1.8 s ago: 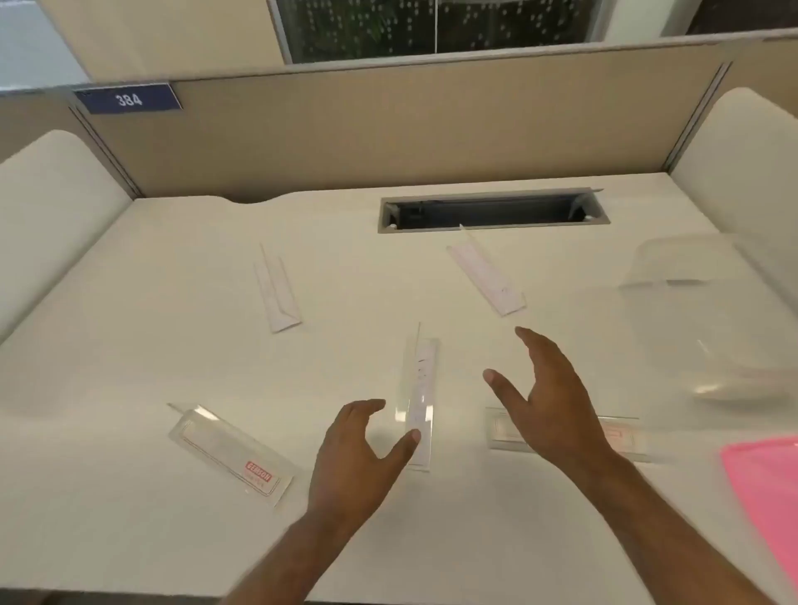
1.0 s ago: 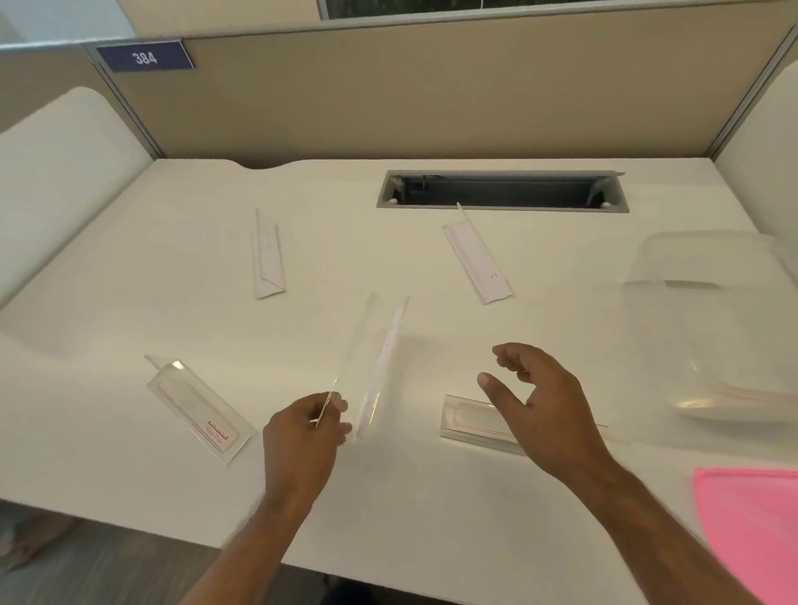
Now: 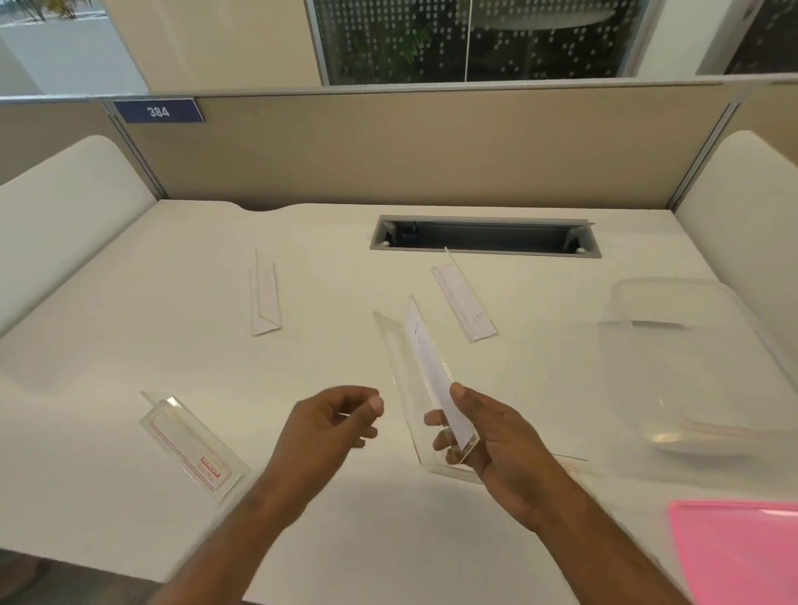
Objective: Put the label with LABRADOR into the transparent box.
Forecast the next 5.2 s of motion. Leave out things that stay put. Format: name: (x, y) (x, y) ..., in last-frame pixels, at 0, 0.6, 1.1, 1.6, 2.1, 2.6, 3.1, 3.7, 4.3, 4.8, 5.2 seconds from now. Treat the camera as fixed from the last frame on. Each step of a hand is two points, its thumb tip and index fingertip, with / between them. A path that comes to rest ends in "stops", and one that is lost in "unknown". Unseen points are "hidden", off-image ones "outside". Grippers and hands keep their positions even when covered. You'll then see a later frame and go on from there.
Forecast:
clear label holder reading LABRADOR: (428, 380) (437, 391) (437, 379) (453, 359) (463, 363) (554, 343) (718, 311) (711, 340) (670, 371) stops
left hand: (379, 398)/(381, 395) (385, 412)/(383, 316) (365, 405)/(370, 342) (374, 381)/(373, 312) (378, 379)/(380, 313) (394, 373)/(374, 333) (405, 374)/(385, 342) stops
right hand: (454, 392)/(431, 394) (474, 433)/(474, 355) (487, 407)/(490, 325) (514, 384)/(515, 305) (517, 389)/(516, 307) (564, 378)/(590, 324) (693, 349)/(753, 312) (684, 371)/(722, 353) (680, 383)/(672, 383) (695, 354)/(685, 361) (632, 397)/(622, 394)

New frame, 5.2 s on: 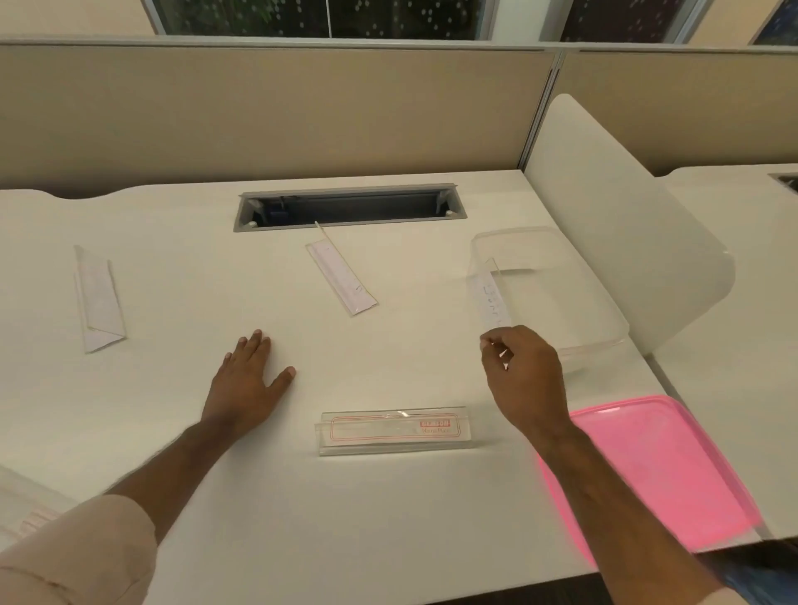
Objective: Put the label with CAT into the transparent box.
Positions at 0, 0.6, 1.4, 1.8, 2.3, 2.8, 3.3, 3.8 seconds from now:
clear label holder reading CAT: (395, 430) (397, 433) (384, 400) (359, 401) (344, 398) (351, 370) (349, 357) (352, 349)
left hand: (287, 367)/(262, 337) (281, 419)/(289, 408) (301, 428)/(312, 407) (261, 394)/(277, 395) (245, 375)/(268, 390) (235, 362)/(267, 365) (238, 347)/(267, 350) (255, 331)/(281, 334)
right hand: (490, 342)/(483, 341) (448, 423)/(449, 428) (452, 370)/(443, 382) (466, 355)/(440, 351) (439, 379)/(435, 351) (448, 344)/(454, 322) (447, 336)/(447, 315) (418, 378)/(413, 314)

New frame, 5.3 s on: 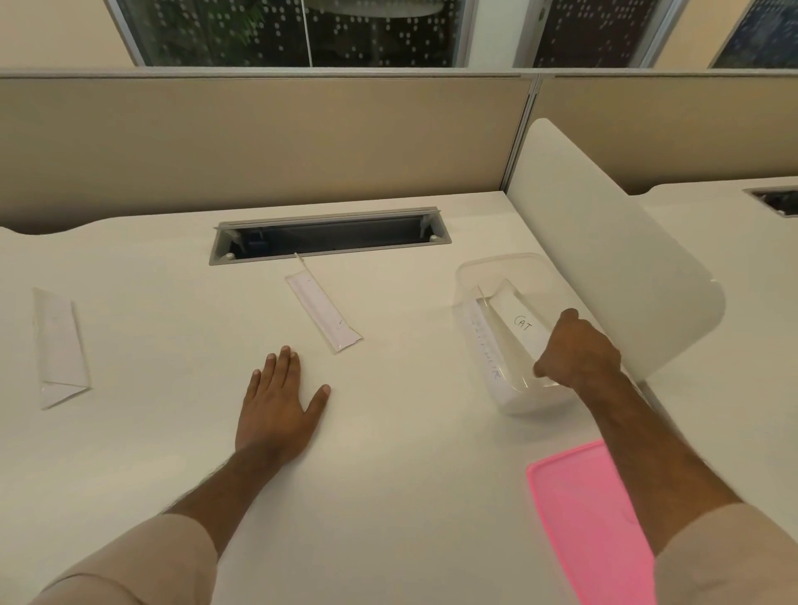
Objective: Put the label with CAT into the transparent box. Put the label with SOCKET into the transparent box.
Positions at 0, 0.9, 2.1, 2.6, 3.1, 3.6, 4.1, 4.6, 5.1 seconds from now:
clear label holder reading SOCKET: (324, 308) (324, 308) (332, 336) (270, 418) (226, 460) (205, 439) (228, 376) (247, 376) (254, 391)
left hand: (321, 386)/(288, 350) (320, 385)/(286, 349) (296, 371)/(276, 346) (165, 423)/(162, 379) (111, 502)/(133, 432) (99, 491)/(109, 436) (155, 476)/(149, 431) (172, 490)/(150, 399) (193, 444)/(159, 333)
right hand: (540, 370)/(567, 335) (471, 280)/(485, 275) (386, 355)/(383, 356) (366, 413)/(357, 406) (318, 429)/(310, 419) (300, 422)/(300, 389) (182, 445)/(233, 373) (226, 438)/(256, 378) (278, 424)/(271, 354)

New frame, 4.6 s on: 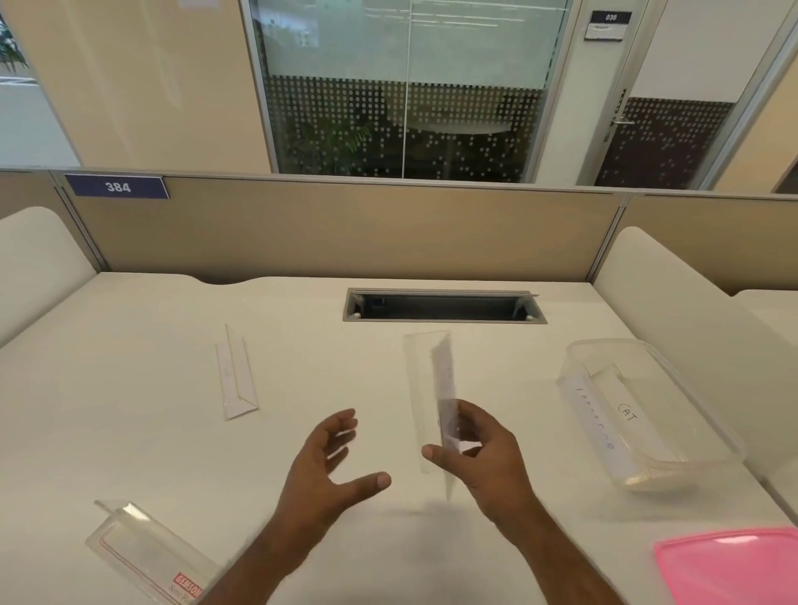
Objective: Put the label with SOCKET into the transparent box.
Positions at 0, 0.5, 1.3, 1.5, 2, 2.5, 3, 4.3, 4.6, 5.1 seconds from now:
clear label holder reading SOCKET: (436, 405) (433, 419) (407, 431) (410, 431) (414, 429) (421, 427) (528, 380) (601, 411) stops
left hand: (390, 484)/(356, 414) (398, 452)/(391, 362) (356, 468)/(357, 409) (358, 469)/(357, 408) (364, 461)/(362, 403) (373, 456)/(371, 393) (397, 450)/(361, 404) (406, 457)/(375, 416) (405, 455)/(374, 415) (351, 471)/(344, 447)
right hand: (421, 452)/(440, 408) (452, 449)/(449, 392) (470, 465)/(470, 381) (472, 465)/(467, 393) (481, 460)/(476, 400) (488, 460)/(487, 400) (581, 429)/(595, 378) (631, 444)/(642, 430) (638, 426)/(638, 433) (531, 410)/(524, 406)

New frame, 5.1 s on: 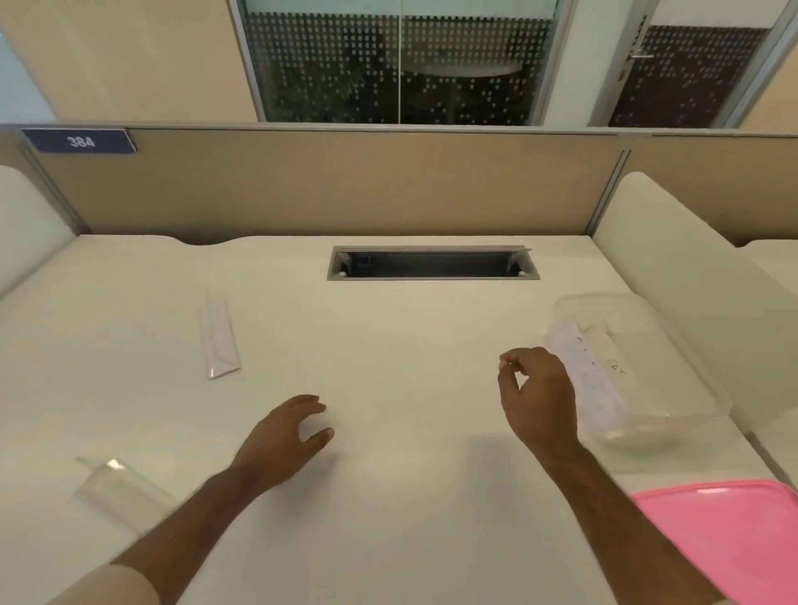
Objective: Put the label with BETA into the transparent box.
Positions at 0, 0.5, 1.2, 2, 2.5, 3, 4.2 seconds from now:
clear label holder reading BETA: (127, 496) (127, 496) (116, 508) (298, 433) (343, 428) (339, 419) (311, 393)
left hand: (329, 428)/(324, 405) (111, 453)/(131, 426) (98, 474)/(118, 461) (237, 427)/(229, 389) (319, 409)/(329, 404) (311, 384)/(315, 407) (375, 396)/(368, 406)
right hand: (510, 367)/(503, 363) (285, 442)/(289, 439) (195, 514)/(199, 491) (391, 421)/(381, 419) (426, 431)/(418, 427) (421, 408)/(422, 392) (380, 419)/(380, 419)

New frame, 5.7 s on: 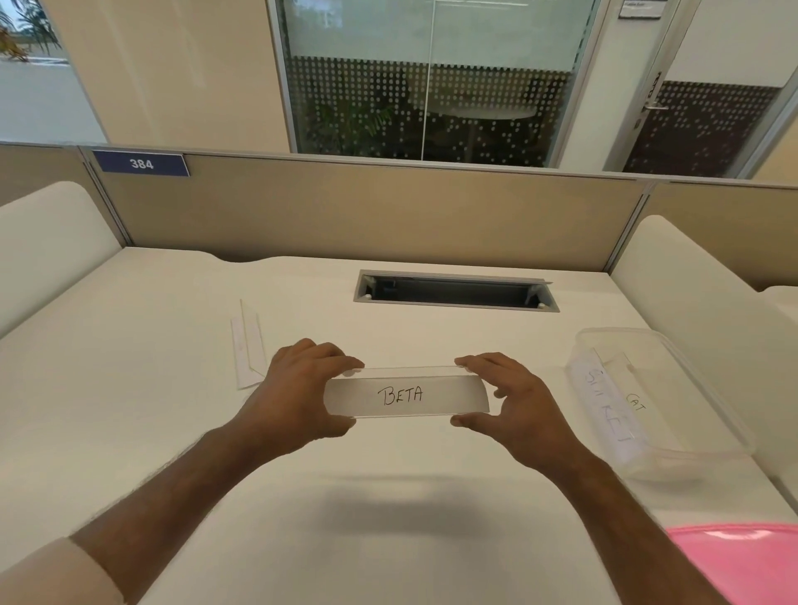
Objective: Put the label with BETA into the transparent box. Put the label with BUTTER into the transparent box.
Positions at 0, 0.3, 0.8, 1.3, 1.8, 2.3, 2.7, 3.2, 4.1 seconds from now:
clear label holder reading BETA: (407, 393) (411, 389) (422, 393) (476, 390) (600, 372) (704, 373) (677, 386) (653, 402) (648, 399)
left hand: (357, 416)/(365, 360) (363, 411)/(364, 353) (370, 415)/(372, 356) (398, 414)/(390, 347) (437, 426)/(403, 387) (450, 434)/(415, 395) (449, 433)/(415, 393) (449, 432)/(415, 392) (321, 391)/(307, 385)
right hand: (453, 417)/(457, 360) (462, 413)/(466, 356) (472, 420)/(476, 359) (515, 420)/(523, 365) (618, 411)/(648, 369) (711, 406)/(756, 372) (682, 420)/(716, 394) (679, 428)/(693, 411) (496, 391)/(498, 382)

